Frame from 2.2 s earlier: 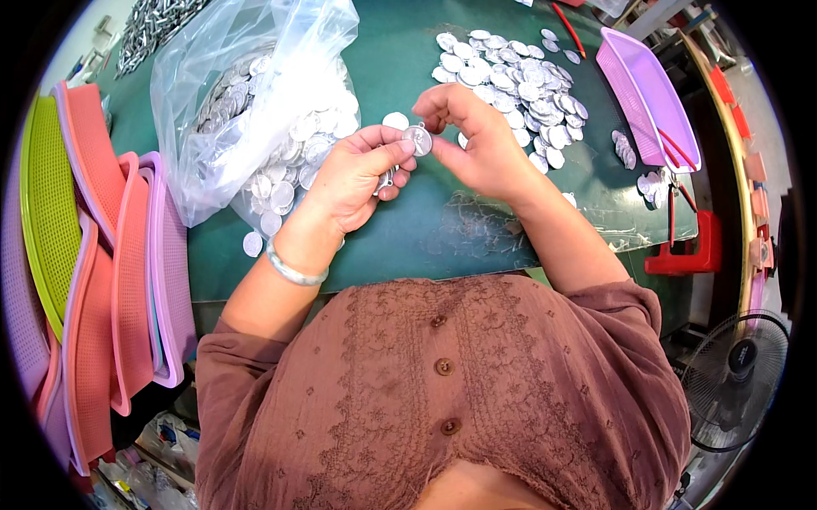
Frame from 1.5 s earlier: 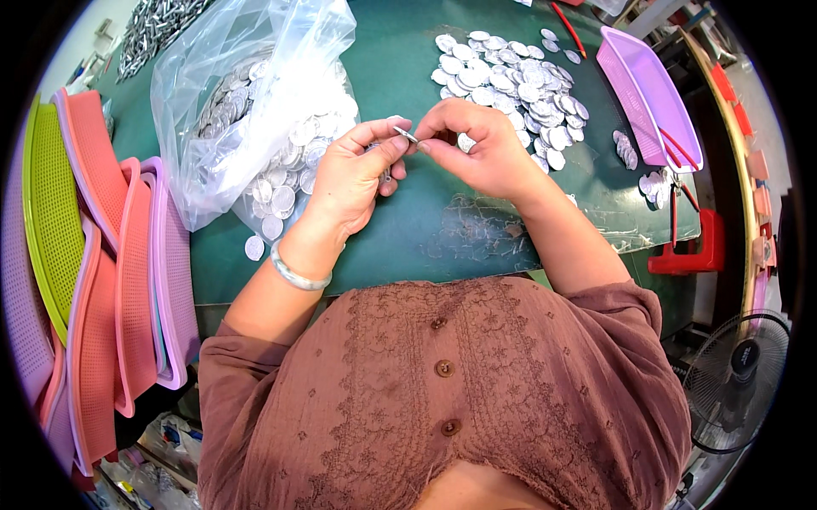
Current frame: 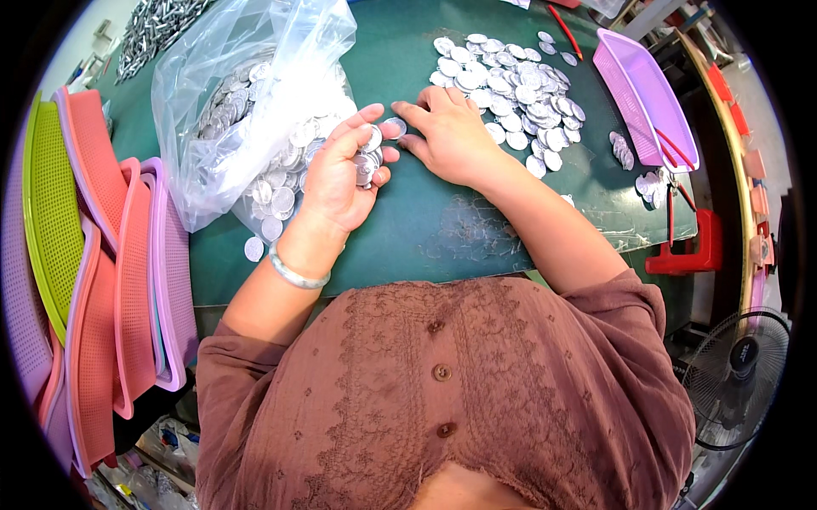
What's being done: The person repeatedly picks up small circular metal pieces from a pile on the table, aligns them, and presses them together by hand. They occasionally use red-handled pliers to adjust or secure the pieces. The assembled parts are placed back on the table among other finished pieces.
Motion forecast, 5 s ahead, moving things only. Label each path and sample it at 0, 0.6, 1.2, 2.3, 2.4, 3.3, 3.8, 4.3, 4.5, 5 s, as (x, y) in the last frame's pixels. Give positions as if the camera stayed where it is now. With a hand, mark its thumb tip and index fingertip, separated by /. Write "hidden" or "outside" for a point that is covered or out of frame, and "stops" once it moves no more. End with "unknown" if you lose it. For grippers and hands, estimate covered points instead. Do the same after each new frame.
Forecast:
round silver medallion: (393, 127) (401, 128) (401, 127) (403, 127) (404, 130) (514, 164) (532, 185) (532, 188) stops
handful of silver medallions: (368, 156) (370, 164) (366, 147) (368, 144) (368, 145) (247, 91) hidden hidden hidden hidden
left hand: (368, 126)/(381, 116) (376, 126)/(384, 132) (394, 141)/(396, 129) (395, 134)/(398, 128) (394, 134)/(400, 131) (252, 52)/(245, 35) (525, 190)/(529, 169) (523, 197)/(531, 178) (523, 198)/(527, 185) (527, 195)/(526, 191)
right hand: (409, 139)/(404, 116) (420, 136)/(419, 123) (427, 132)/(422, 122) (423, 132)/(419, 125) (421, 132)/(415, 129) (534, 164)/(528, 162) (548, 202)/(559, 196) (547, 205)/(558, 200) (547, 206)/(556, 201) (545, 204)/(552, 202)

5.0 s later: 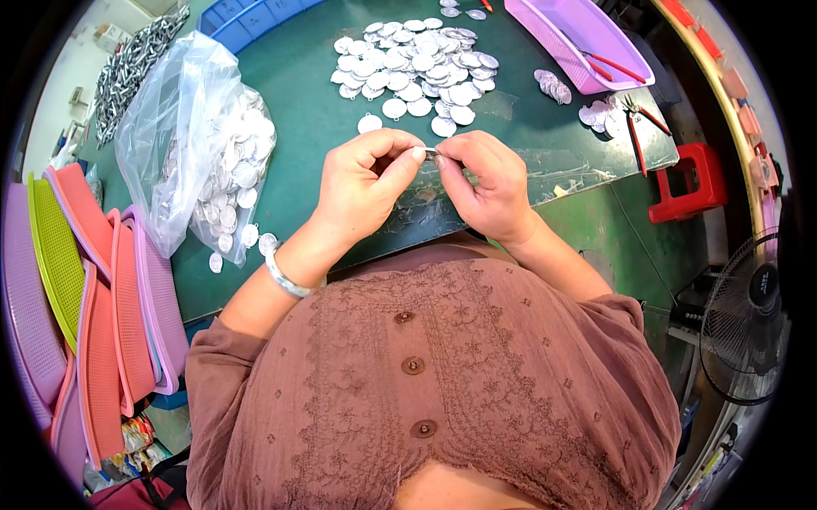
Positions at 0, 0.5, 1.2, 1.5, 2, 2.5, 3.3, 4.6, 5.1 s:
round silver medallion: (431, 152) (434, 156) (437, 159) (486, 157) (485, 158) (478, 162) (534, 129) stops
pile of silver medallions: (415, 69) (415, 69) (415, 69) (415, 69) (415, 69) (415, 69) (415, 69) (411, 93) (406, 97)
left hand: (419, 156)/(421, 153) (421, 148)/(427, 149) (426, 150)/(429, 155) (421, 152)/(423, 154) (422, 157)/(425, 160) (434, 160)/(436, 159) (403, 134)/(400, 121) (366, 91)/(349, 64) (291, 247)/(286, 201)
right hand: (445, 159)/(447, 154) (450, 155)/(445, 152) (456, 154)/(450, 157) (486, 135)/(479, 130) (493, 164)/(493, 142) (484, 168)/(481, 148) (540, 129)/(539, 115) (380, 60)/(367, 37) (357, 71)/(343, 47)

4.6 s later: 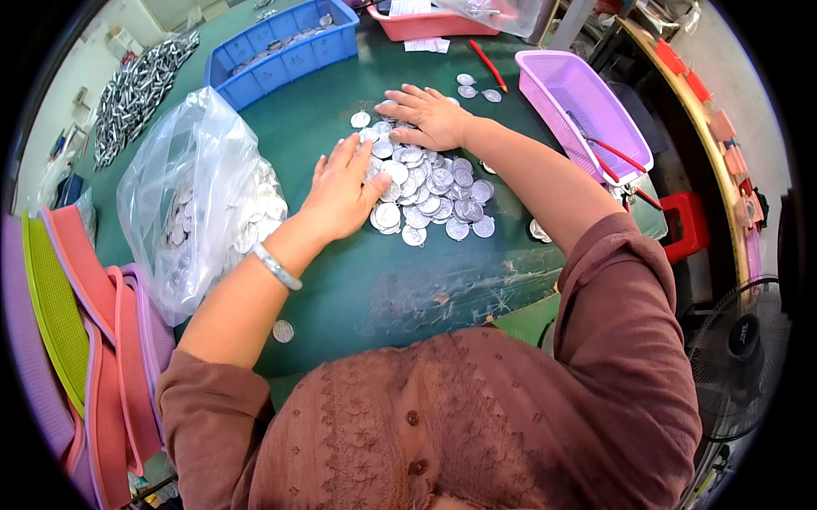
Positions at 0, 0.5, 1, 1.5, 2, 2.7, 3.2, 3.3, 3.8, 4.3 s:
pile of silver medallions: (421, 176) (414, 182) (398, 184) (391, 190) (401, 185) stops
round silver medallion: (282, 331) (282, 331) (282, 331) (259, 315) (375, 209) (368, 211) (367, 218) (367, 221) (569, 205) (587, 206)
left hand: (383, 179)/(365, 144) (304, 333)/(301, 291) (290, 345)/(278, 314) (265, 340)/(272, 324) (363, 228)/(364, 210) (356, 211)/(363, 206) (357, 215)/(362, 211) (356, 215)/(364, 212) (351, 218)/(359, 216) (350, 221)/(354, 216)
right hand: (394, 138)/(381, 109) (373, 151)/(358, 121) (427, 199)/(405, 157) (410, 224)/(385, 192) (391, 208)/(386, 206) (389, 210)/(380, 209) (387, 222)/(382, 220) (387, 224)/(381, 225) (580, 211)/(574, 211) (589, 199)/(595, 202)

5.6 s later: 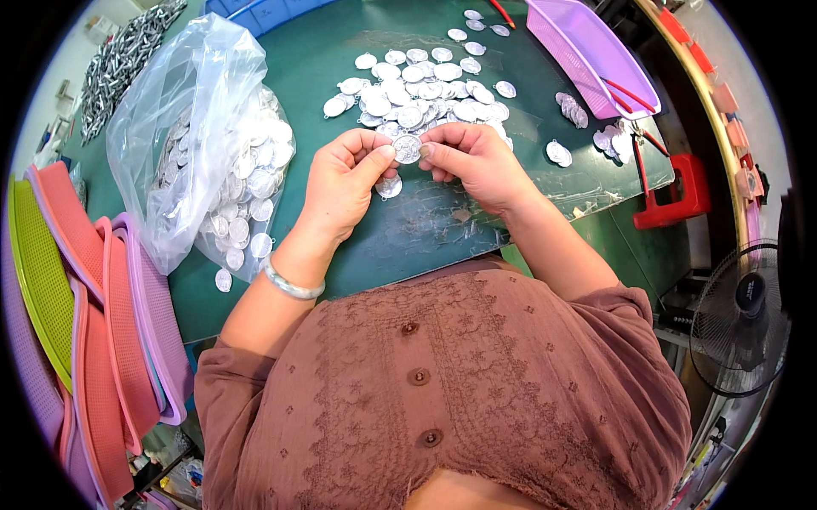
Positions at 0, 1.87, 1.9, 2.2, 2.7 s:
round silver medallion: (407, 149) (371, 136) (369, 136) (342, 149) hidden
left hand: (392, 148)/(394, 147) (346, 120)/(380, 118) (347, 120)/(380, 117) (342, 123)/(358, 123) (388, 175)/(391, 175)
right hand: (426, 150)/(417, 148) (399, 195)/(402, 171) (398, 195)/(402, 171) (397, 194)/(409, 172) (402, 193)/(411, 174)

